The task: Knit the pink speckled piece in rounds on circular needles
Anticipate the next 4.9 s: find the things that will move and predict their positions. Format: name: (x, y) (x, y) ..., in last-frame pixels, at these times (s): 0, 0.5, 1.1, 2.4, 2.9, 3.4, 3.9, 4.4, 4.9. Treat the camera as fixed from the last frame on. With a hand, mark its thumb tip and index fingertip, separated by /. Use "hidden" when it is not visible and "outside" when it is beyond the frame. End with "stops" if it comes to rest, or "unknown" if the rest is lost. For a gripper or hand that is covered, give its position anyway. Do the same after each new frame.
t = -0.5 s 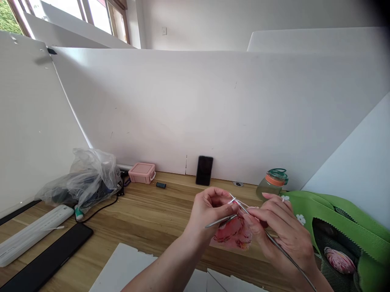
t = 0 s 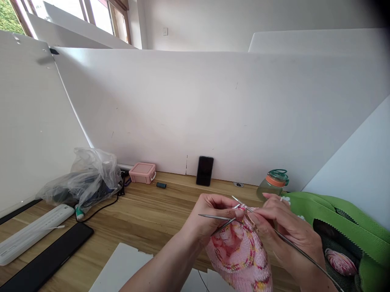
pink speckled knitted piece: (240, 253) (233, 234) (238, 249) (233, 235) (237, 242) (233, 235) (237, 243) (239, 240) (240, 247)
left hand: (248, 215)/(243, 210) (240, 204)/(232, 201) (254, 215)/(245, 217) (243, 207)/(233, 201) (249, 212)/(236, 210) (245, 207)/(233, 201) (251, 216)/(246, 211) (249, 209)/(248, 208) (252, 220)/(242, 212)
right hand: (253, 219)/(253, 224) (249, 217)/(250, 225) (241, 223)/(243, 207) (254, 216)/(256, 226) (242, 220)/(246, 214) (251, 215)/(243, 210) (254, 216)/(248, 213) (260, 214)/(253, 216) (258, 209)/(255, 224)

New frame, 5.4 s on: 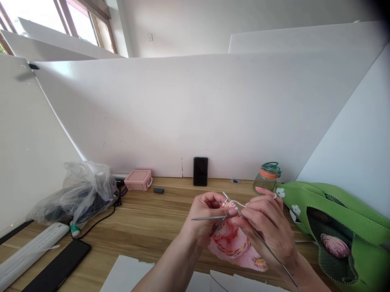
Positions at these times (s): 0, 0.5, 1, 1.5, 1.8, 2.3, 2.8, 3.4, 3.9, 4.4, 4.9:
pink speckled knitted piece: (235, 244) (235, 238) (230, 237) (235, 239) (231, 238) (229, 240) (227, 243) (231, 261) (227, 246) (227, 249) (229, 254)
metal circular knitting needles: (235, 208) (237, 208) (238, 206) (243, 197) (240, 199) (235, 205) (235, 202) (240, 214) (234, 205) (234, 206) (238, 213)
left hand: (241, 214)/(228, 206) (247, 217)/(232, 213) (237, 213)/(237, 215) (222, 202)/(226, 204) (230, 216)/(233, 216) (238, 212)/(236, 210) (233, 206)/(229, 201) (248, 222)/(240, 219) (235, 209)/(229, 206) (234, 210)/(230, 207) (240, 214)/(236, 214)
right hand: (238, 217)/(240, 219) (246, 213)/(245, 208) (237, 209)/(235, 208) (249, 203)/(252, 207) (246, 204)/(249, 209) (235, 207)/(236, 212) (240, 213)/(241, 213) (238, 251)/(231, 204) (242, 214)/(242, 218) (239, 219)/(239, 216) (232, 232)/(234, 206)

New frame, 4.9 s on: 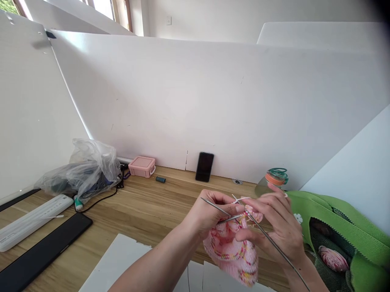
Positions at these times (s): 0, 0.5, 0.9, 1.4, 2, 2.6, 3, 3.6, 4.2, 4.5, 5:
pink speckled knitted piece: (232, 248) (227, 243) (234, 248) (230, 233) (229, 232) (233, 248) (233, 248) (230, 235) (233, 243) (237, 248) (234, 244)
metal circular knitting needles: (246, 211) (244, 207) (245, 208) (242, 203) (242, 201) (246, 209) (246, 212) (244, 204) (247, 208) (244, 207) (248, 209)
left hand: (249, 212)/(242, 211) (242, 211)/(236, 203) (254, 217)/(247, 215) (238, 199)/(236, 198) (240, 199)/(236, 201) (244, 213)/(240, 208) (253, 219)/(248, 220) (236, 195)/(233, 197) (243, 211)/(239, 204) (247, 211)/(243, 209) (242, 210)/(238, 204)
right hand: (236, 228)/(241, 203) (256, 215)/(256, 225) (238, 230)/(242, 203) (250, 212)/(242, 205) (250, 211)/(242, 205) (260, 216)/(261, 227) (235, 238)/(238, 200) (259, 214)/(243, 207) (260, 216)/(262, 228) (255, 216)/(252, 220) (264, 216)/(258, 222)

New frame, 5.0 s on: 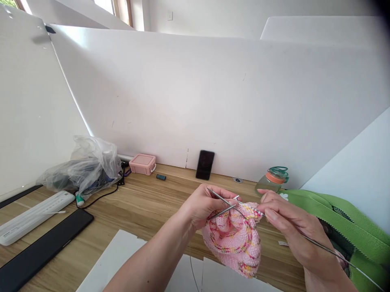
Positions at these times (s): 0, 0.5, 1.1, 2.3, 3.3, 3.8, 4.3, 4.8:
pink speckled knitted piece: (234, 240) (236, 258) (227, 228) (232, 240) (236, 247) (233, 240) (229, 226) (233, 233)
metal circular knitting needles: (248, 206) (251, 215) (243, 202) (243, 203) (244, 203) (243, 202) (242, 199) (245, 204)
left hand: (242, 207)/(239, 201) (258, 221)/(252, 219) (236, 191)/(232, 194) (244, 202)/(242, 205) (245, 208)/(240, 205) (244, 201)/(241, 204) (240, 198)/(233, 197) (242, 206)/(236, 200)
right hand: (265, 213)/(258, 219) (238, 248)/(234, 197) (258, 213)/(243, 205) (244, 218)/(242, 201) (255, 213)/(254, 216) (246, 215)/(242, 199) (254, 210)/(245, 205) (263, 211)/(265, 222)

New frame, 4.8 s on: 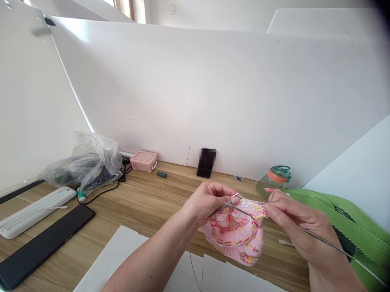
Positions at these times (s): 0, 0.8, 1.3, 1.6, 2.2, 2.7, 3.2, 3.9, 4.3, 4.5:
pink speckled knitted piece: (235, 231) (238, 249) (233, 227) (235, 232) (239, 246) (234, 221) (237, 228) (240, 254) (234, 221) (235, 236)
metal circular knitting needles: (248, 202) (249, 206) (246, 198) (246, 198) (250, 209) (247, 200) (249, 200) (250, 210) (246, 198) (247, 198)
left hand: (245, 204)/(239, 198) (253, 209)/(249, 210) (240, 191)/(234, 194) (246, 201)/(239, 196) (257, 215)/(252, 215) (239, 192)/(235, 194) (246, 202)/(238, 197) (256, 213)/(252, 215) (239, 191)/(235, 194) (248, 201)/(242, 200)
right hand: (266, 210)/(268, 221) (239, 225)/(241, 196) (261, 210)/(248, 202) (258, 210)/(254, 209) (240, 238)/(239, 201) (262, 210)/(253, 212) (265, 211)/(268, 221) (241, 236)/(239, 195) (262, 210)/(251, 209) (255, 209)/(253, 209)

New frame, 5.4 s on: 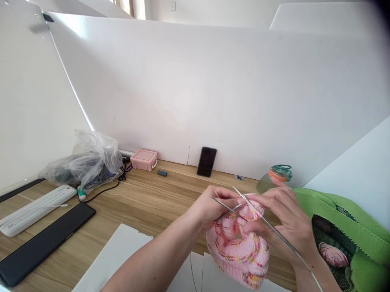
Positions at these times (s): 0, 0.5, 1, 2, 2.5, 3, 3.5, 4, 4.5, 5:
pink speckled knitted piece: (239, 247) (235, 228) (242, 234) (239, 235) (245, 241) (243, 253) (239, 233) (245, 241) (240, 227) (243, 235)
left hand: (251, 202)/(247, 206) (244, 192)/(237, 196) (249, 204)/(243, 199) (250, 201)/(244, 201) (250, 207)/(245, 201) (256, 209)/(251, 210) (249, 199)/(243, 200) (252, 204)/(247, 204) (245, 194)/(242, 198) (250, 202)/(244, 198)
right hand: (244, 220)/(246, 199) (262, 206)/(254, 207) (268, 209)/(267, 219) (256, 208)/(255, 208) (272, 210)/(273, 223) (242, 236)/(241, 196) (260, 208)/(252, 206) (265, 209)/(264, 215) (259, 213)/(253, 205) (259, 208)/(259, 211)

